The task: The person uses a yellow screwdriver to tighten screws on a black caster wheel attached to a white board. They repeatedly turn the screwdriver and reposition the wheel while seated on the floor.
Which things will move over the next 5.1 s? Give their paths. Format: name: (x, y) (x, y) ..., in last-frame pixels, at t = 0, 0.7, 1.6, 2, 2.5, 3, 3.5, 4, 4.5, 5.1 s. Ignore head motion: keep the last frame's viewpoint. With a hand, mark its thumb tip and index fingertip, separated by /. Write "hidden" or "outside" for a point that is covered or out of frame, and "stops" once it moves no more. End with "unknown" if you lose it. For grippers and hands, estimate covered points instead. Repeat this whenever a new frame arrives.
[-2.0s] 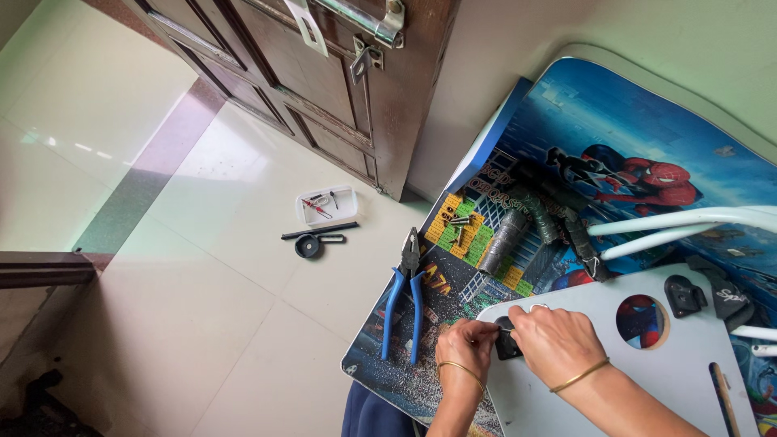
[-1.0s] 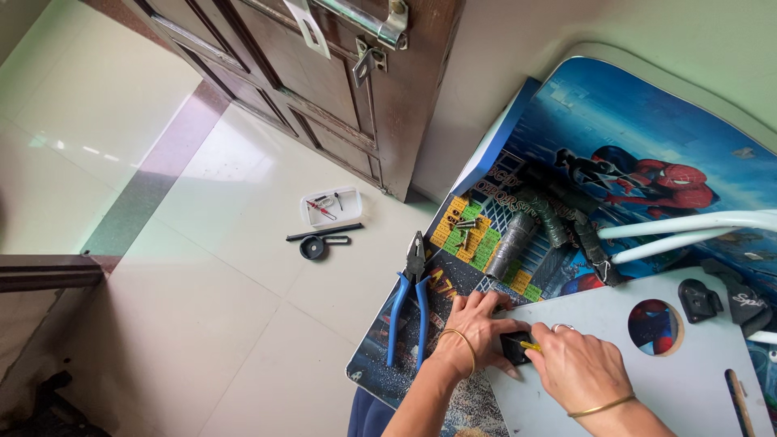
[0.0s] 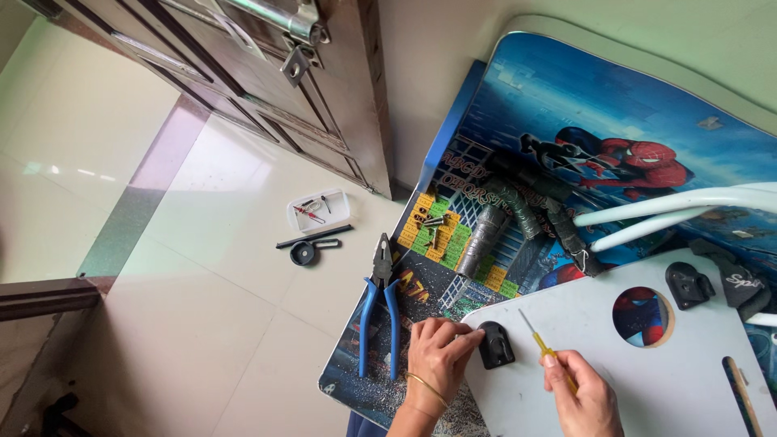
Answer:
yellow screwdriver: (546, 353) (516, 372) (517, 386) (594, 400) (549, 370) (537, 349) (516, 336) (520, 335) stops
left hand: (476, 344)/(482, 333) (445, 359)/(446, 357) (455, 362)/(455, 358) (464, 362)/(461, 358) (491, 388)/(462, 337) (501, 376)/(484, 319) (501, 372)/(484, 318) (496, 373)/(484, 318) (499, 370)/(483, 318) (495, 384)/(495, 318)
right hand: (549, 361)/(544, 366) (481, 356)/(501, 342) (491, 365)/(511, 368) (564, 378)/(568, 386) (557, 380)/(557, 364) (540, 359)/(556, 362) (521, 340)/(525, 352) (528, 361)/(525, 332) (527, 344)/(549, 347) (531, 347)/(541, 350)

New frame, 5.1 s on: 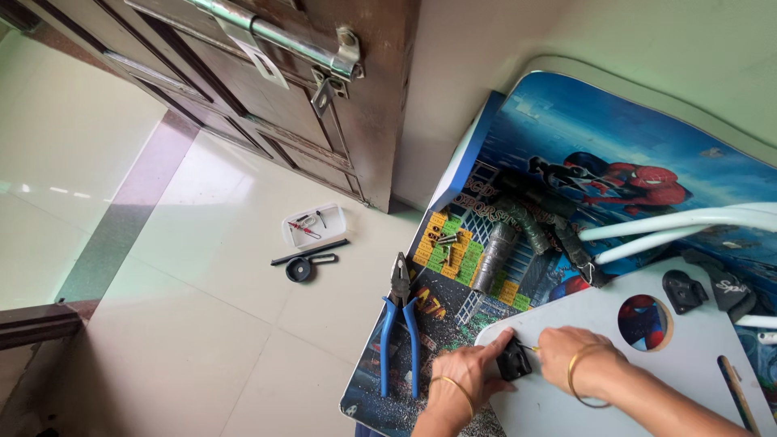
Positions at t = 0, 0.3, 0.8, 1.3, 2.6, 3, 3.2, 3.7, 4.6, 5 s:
yellow screwdriver: (534, 350) (538, 351) (546, 353) (527, 348) (529, 384) (538, 357) (544, 348) (557, 359) (541, 352) (535, 350)
left hand: (514, 395)/(510, 331) (513, 388)/(509, 329) (512, 394)/(476, 319) (500, 410)/(470, 333) (496, 406)/(507, 330) (495, 402)/(526, 336) (499, 406)/(510, 327) (516, 388)/(506, 330) stops
right hand: (544, 357)/(553, 359) (546, 361)/(546, 359) (549, 372)/(566, 365) (498, 363)/(524, 338) (529, 385)/(527, 359) (504, 379)/(533, 344) (545, 358)/(545, 328) (558, 368)/(558, 352) (543, 361)/(544, 336) (539, 352)/(542, 369)

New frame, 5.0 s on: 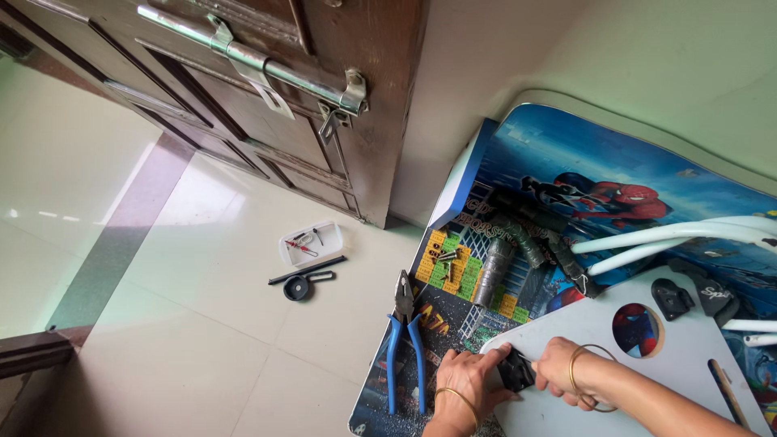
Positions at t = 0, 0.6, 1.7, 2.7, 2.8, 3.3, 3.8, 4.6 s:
yellow screwdriver: (534, 365) (534, 358) (532, 353) hidden hidden hidden hidden (531, 381)
right hand: (537, 367)/(542, 384) (540, 365)/(543, 376) (542, 357)/(575, 382) (549, 365)/(535, 343) (532, 360)/(537, 367) (545, 367)/(538, 341) (542, 369)/(551, 361) (501, 386)/(522, 362)

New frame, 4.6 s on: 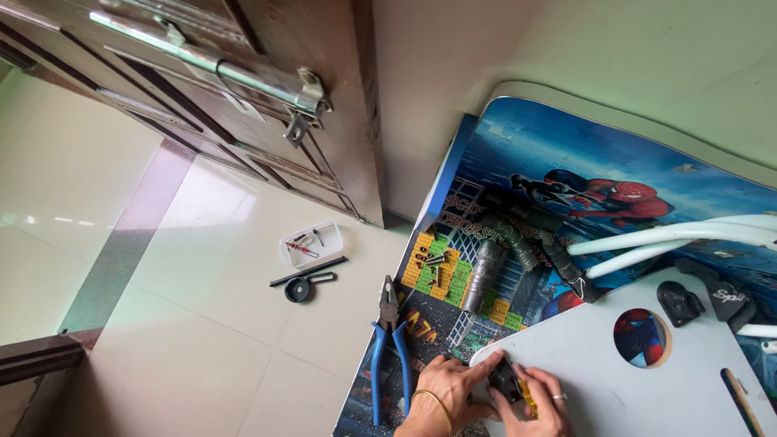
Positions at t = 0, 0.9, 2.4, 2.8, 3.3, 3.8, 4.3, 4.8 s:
yellow screwdriver: (524, 390) (517, 413) (545, 377) (531, 374) (528, 374) (525, 373) (524, 371) (528, 368)
right hand: (493, 395)/(516, 370) (495, 401)/(509, 374) (540, 381)/(551, 376) (532, 379)/(547, 375) (534, 377)/(549, 376) (537, 380)/(557, 389) (530, 383)/(538, 372) (525, 375)/(530, 371)

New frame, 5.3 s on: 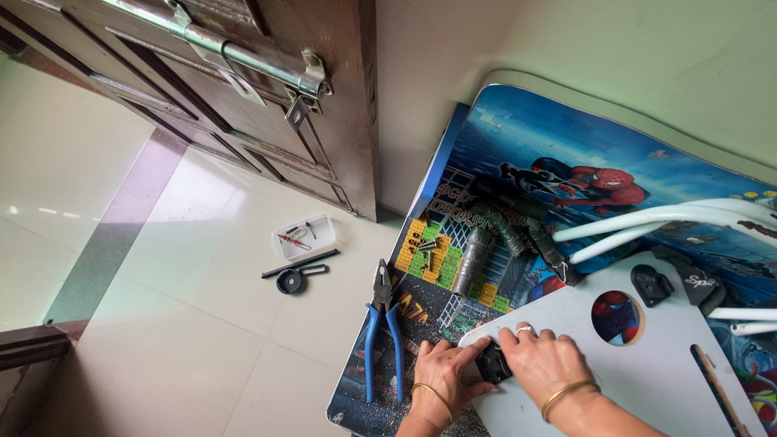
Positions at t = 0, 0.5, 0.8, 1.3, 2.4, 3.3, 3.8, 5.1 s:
yellow screwdriver: (524, 348) (528, 345) (511, 375) (502, 393) (543, 360) (517, 356) (523, 355) (532, 371)
left hand: (498, 396)/(488, 340) (495, 400)/(487, 334) (472, 407)/(492, 341) (465, 401)/(498, 346) (467, 405)/(494, 343) (462, 406)/(490, 343) (464, 404)/(491, 340) (465, 363)/(460, 361)
right hand: (524, 350)/(521, 343) (496, 362)/(516, 327) (485, 384)/(504, 359) (487, 394)/(494, 370) (562, 379)/(553, 352) (532, 373)/(526, 350) (534, 363)/(545, 354) (545, 392)/(538, 364)

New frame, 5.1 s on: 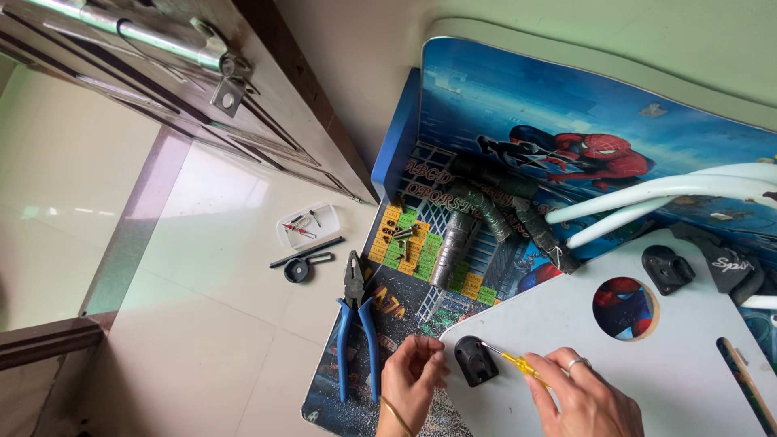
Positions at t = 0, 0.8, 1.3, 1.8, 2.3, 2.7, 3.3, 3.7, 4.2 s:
yellow screwdriver: (520, 364) (502, 351) (490, 350) (497, 348) (495, 347) (492, 344) (497, 345) (499, 345) hidden
left hand: (444, 356)/(440, 353) (474, 388)/(461, 335) stops
right hand: (532, 387)/(527, 356) (524, 373)/(516, 343) (510, 366)/(513, 359) (513, 359)/(522, 352) (511, 359)/(521, 352) (505, 357)/(513, 347) (508, 344)/(520, 345) (526, 379)/(526, 365) (510, 364)/(499, 346)

